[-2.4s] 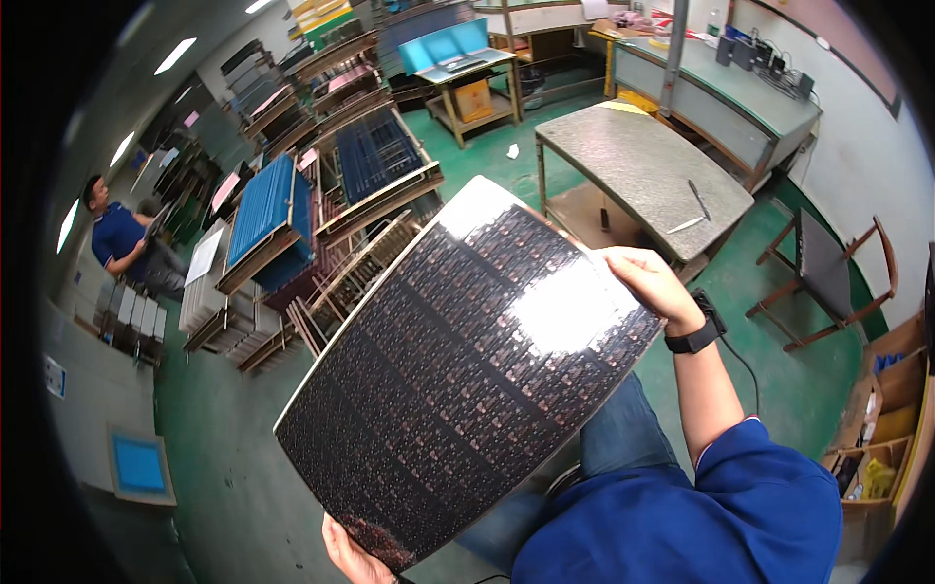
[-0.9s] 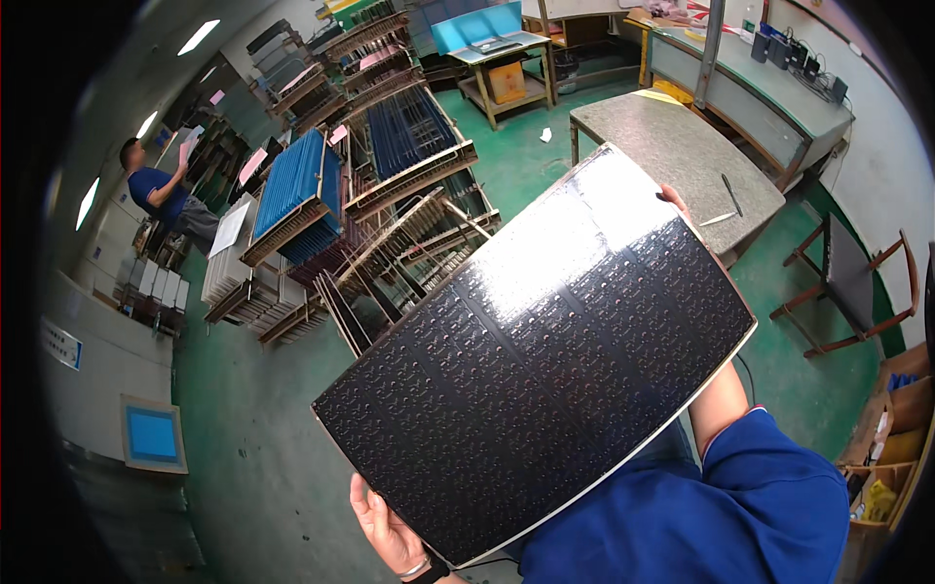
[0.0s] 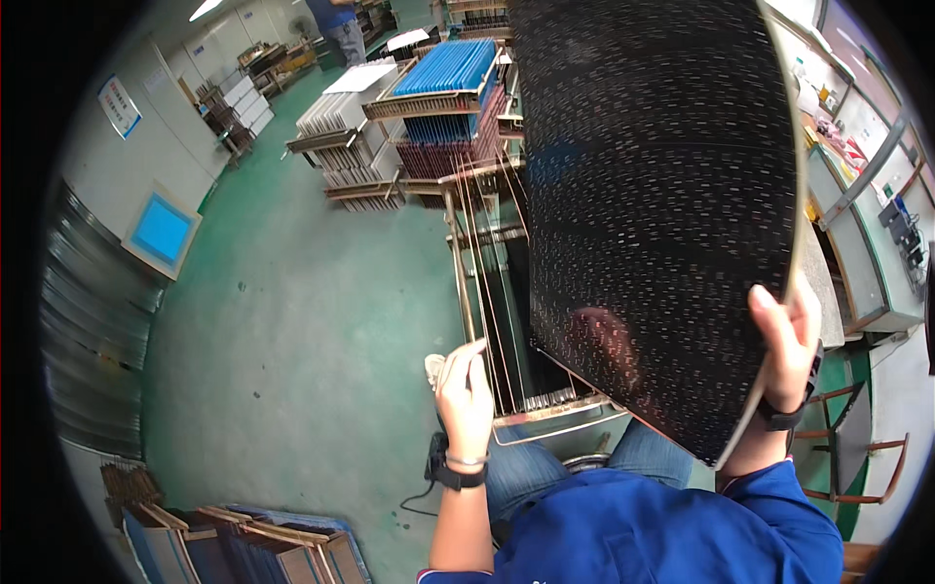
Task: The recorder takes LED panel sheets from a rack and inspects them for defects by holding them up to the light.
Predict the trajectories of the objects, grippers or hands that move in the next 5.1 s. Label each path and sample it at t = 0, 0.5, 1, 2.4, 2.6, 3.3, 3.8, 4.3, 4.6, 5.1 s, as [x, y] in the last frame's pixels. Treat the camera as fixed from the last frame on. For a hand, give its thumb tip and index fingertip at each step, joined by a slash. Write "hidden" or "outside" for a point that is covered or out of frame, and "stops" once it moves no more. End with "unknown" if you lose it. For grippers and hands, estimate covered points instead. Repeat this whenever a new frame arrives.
black glossy LED panel sheet: [660, 204] [581, 253] [568, 260] hidden hidden hidden hidden hidden hidden hidden
black glossy LED panel sheet: hidden hidden hidden [568, 248] [595, 172] [625, 290] [635, 295] [665, 378] [637, 342] [660, 326]
left hand: [484, 358]/[488, 342] [521, 349]/[517, 326] [517, 348]/[512, 317] [347, 382]/[377, 346] [422, 387]/[437, 342] [360, 378]/[373, 366] [371, 387]/[371, 366] [362, 369]/[348, 338] [399, 370]/[415, 336] [410, 382]/[410, 352]
right hand: [753, 291]/[755, 243] [631, 240]/[628, 167] [588, 208]/[566, 146] [671, 277]/[644, 254] [676, 284]/[653, 255] [785, 296]/[775, 274] [775, 300]/[768, 274] [787, 275]/[784, 261] [779, 273]/[771, 261] [771, 277]/[760, 263]

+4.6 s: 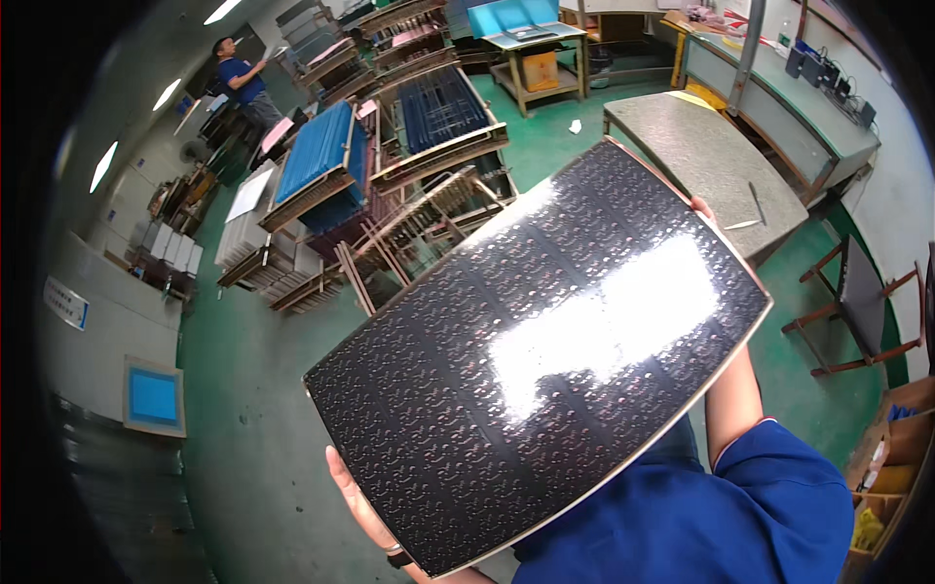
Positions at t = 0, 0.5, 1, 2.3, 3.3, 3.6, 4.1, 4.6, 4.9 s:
black glossy LED panel sheet: [541, 362] [568, 328] [446, 256] [409, 245] [493, 182] [401, 302] [432, 311] [429, 323] hidden
left hand: [353, 467]/[354, 435] [372, 469]/[366, 443] [286, 450]/[263, 430] [254, 429]/[214, 391] [419, 394]/[432, 389] [441, 396]/[433, 379] [450, 391]/[423, 376] [455, 393]/[449, 405] [459, 400]/[450, 404]
right hand: [692, 198]/[676, 191] [684, 208]/[667, 197] [709, 185]/[678, 161] [713, 151]/[692, 137] [651, 222]/[626, 163] [475, 310]/[443, 244] [443, 267]/[406, 208] [419, 291]/[388, 249] [456, 345]/[433, 321]

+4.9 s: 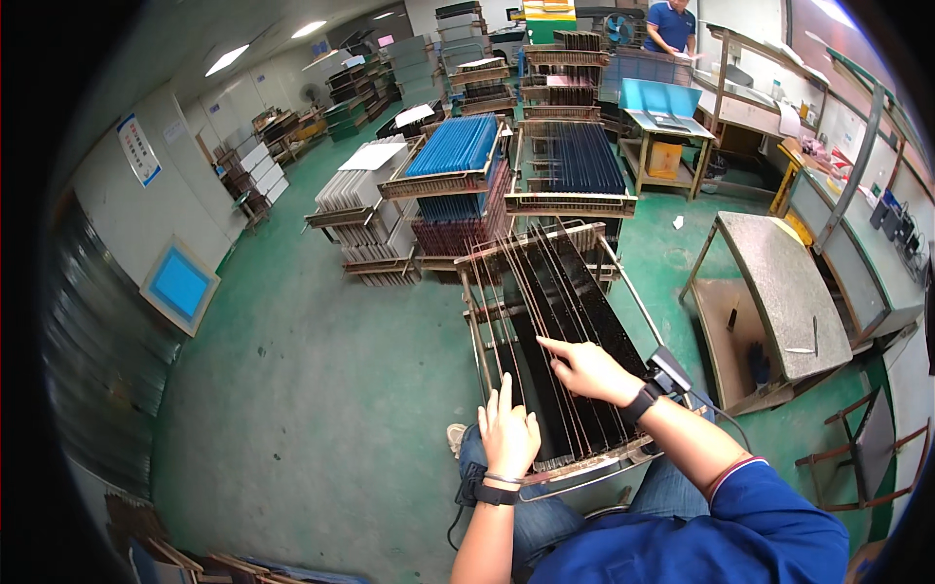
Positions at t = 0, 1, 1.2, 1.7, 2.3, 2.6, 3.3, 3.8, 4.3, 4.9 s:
black glossy LED panel sheet: hidden [573, 321] [588, 255] [592, 226] [610, 123] [610, 135] [532, 161] [558, 187] [604, 297] [595, 304]
left hand: [534, 415]/[521, 417] [374, 417]/[399, 393] [414, 419]/[446, 383] [400, 390]/[406, 363] [323, 345]/[321, 320] [323, 342]/[319, 324] [370, 340]/[353, 301] [385, 342]/[383, 323] [393, 390]/[402, 365] [376, 415]/[379, 399]
right hand: [558, 364]/[543, 337] [680, 319]/[660, 307] [687, 321]/[668, 303] [745, 292]/[729, 273] [818, 247]/[812, 231] [810, 244]/[800, 233] [813, 252]/[805, 238] [804, 258]/[798, 258] [786, 294]/[779, 279] [766, 305]/[760, 304]

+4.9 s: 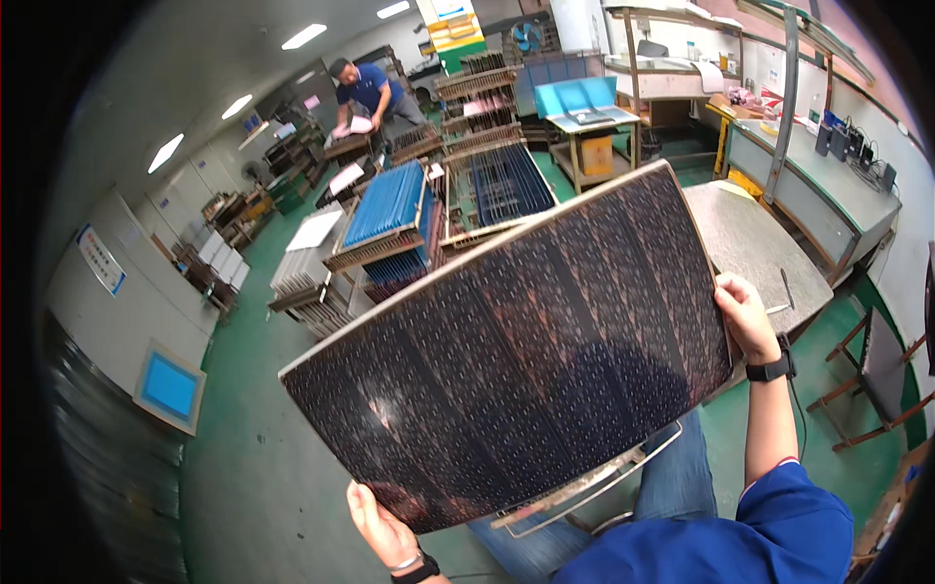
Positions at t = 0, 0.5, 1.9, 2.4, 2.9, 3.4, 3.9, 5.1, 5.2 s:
black glossy LED panel sheet: [526, 350] [511, 343] [569, 90] [592, 86] [634, 83] [651, 122] [580, 347] [521, 338] [543, 330]
left hand: [360, 491]/[359, 476] [350, 467]/[341, 453] [225, 393]/[192, 364] [229, 380]/[197, 358] [216, 371]/[197, 337] [250, 375]/[230, 318] [419, 417]/[422, 392] [483, 460]/[468, 444] [459, 465]/[453, 448]
right hand: [716, 292]/[709, 292] [701, 280]/[696, 270] [808, 163]/[801, 123] [811, 178]/[804, 137] [812, 182]/[806, 143] [811, 194]/[796, 152] [744, 252]/[721, 237] [619, 323]/[608, 269] [656, 316]/[643, 269]

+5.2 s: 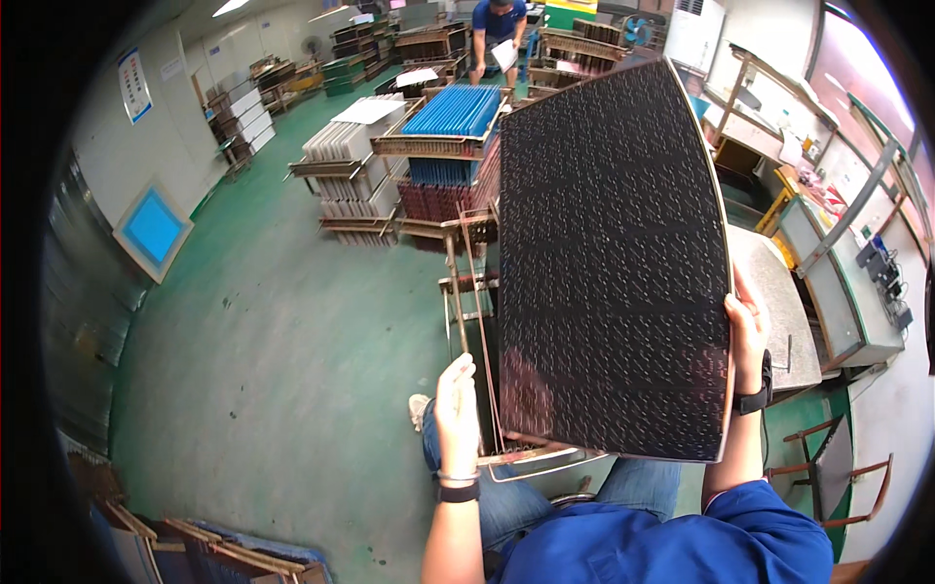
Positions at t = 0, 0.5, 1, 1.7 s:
black glossy LED panel sheet: [617, 270] [613, 281] [598, 98] [606, 305]
left hand: [469, 379]/[466, 359] [470, 273]/[490, 253] [466, 261]/[463, 234] [481, 312]/[482, 287]
right hand: [728, 299]/[724, 257] [746, 323]/[726, 281] [739, 237]/[742, 219] [706, 266]/[698, 242]

